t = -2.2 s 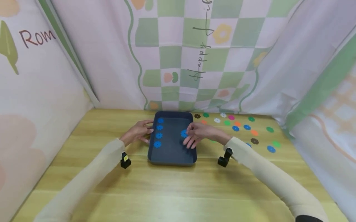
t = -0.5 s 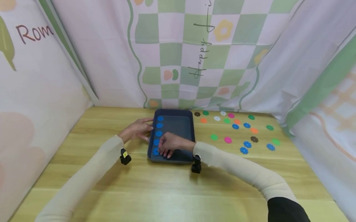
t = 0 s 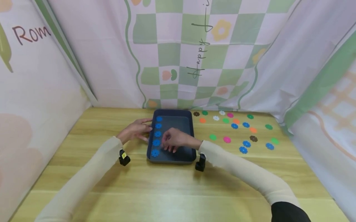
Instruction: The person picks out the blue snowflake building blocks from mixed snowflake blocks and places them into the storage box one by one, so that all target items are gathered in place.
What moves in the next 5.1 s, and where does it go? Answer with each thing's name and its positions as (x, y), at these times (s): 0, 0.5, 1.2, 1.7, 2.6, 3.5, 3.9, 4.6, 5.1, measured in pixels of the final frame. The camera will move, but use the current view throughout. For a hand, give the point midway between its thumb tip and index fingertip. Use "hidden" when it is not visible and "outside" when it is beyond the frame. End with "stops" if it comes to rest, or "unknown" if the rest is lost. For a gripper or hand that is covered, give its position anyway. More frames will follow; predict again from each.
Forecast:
blue snowflake block: (246, 125) (246, 125) (245, 124) (245, 124) (211, 116) (174, 115) (166, 120) stops
right hand: (170, 146) (199, 128) (250, 122) (254, 124) (221, 115) (184, 114) (176, 119) (178, 116) (189, 112)

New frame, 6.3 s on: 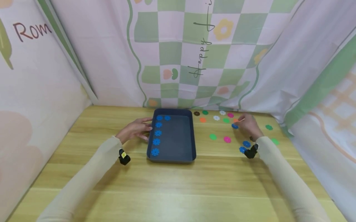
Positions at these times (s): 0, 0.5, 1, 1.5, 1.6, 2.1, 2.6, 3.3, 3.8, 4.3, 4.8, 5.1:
blue snowflake block: (235, 126) (233, 126) (221, 121) (194, 113) (188, 114) (171, 122) (167, 124) stops
right hand: (244, 122) (244, 129) (231, 120) (204, 113) (199, 114) (181, 122) (175, 126) (181, 122) (195, 116) (221, 118) (242, 125) (249, 132)

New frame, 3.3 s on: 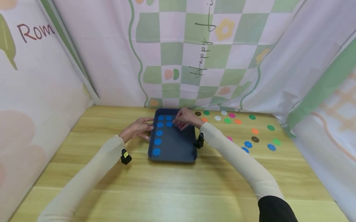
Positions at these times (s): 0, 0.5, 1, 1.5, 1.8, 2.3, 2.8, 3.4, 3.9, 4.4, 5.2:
blue snowflake block: (248, 144) (248, 144) (248, 144) (248, 144) (248, 144) (248, 144) (249, 143) (243, 132) (224, 127) (192, 124) (171, 132)
right hand: (182, 122) (196, 116) (222, 118) (244, 126) (250, 133) (255, 143) (254, 144) (252, 130) (233, 126) (202, 123) (181, 130)

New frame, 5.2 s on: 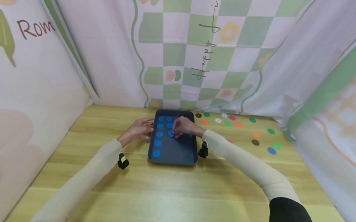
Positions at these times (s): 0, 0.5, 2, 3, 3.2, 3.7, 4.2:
blue snowflake block: (245, 153) (245, 153) (245, 153) (243, 152) (241, 150) (231, 136) (205, 130)
right hand: (181, 132) (178, 132) (240, 136) (250, 153) (247, 152) (237, 137) (214, 129)

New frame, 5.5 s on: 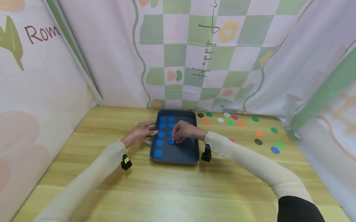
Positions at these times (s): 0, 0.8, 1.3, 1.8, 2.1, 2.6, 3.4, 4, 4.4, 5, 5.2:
blue snowflake block: (275, 150) (275, 150) (275, 150) (275, 150) (275, 150) (275, 150) (275, 149) (268, 147) (259, 140) (215, 131) (202, 131)
right hand: (181, 139) (183, 137) (194, 130) (215, 125) (230, 128) (258, 130) (283, 146) (278, 147) (268, 138) (224, 130) (211, 130)

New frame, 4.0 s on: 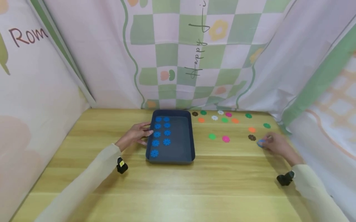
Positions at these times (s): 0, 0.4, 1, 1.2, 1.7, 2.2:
blue snowflake block: (261, 142) (252, 135) (209, 129) (197, 130) (175, 140) (166, 151)
right hand: (271, 142) (261, 134) (218, 128) (206, 128) (184, 138) (175, 148)

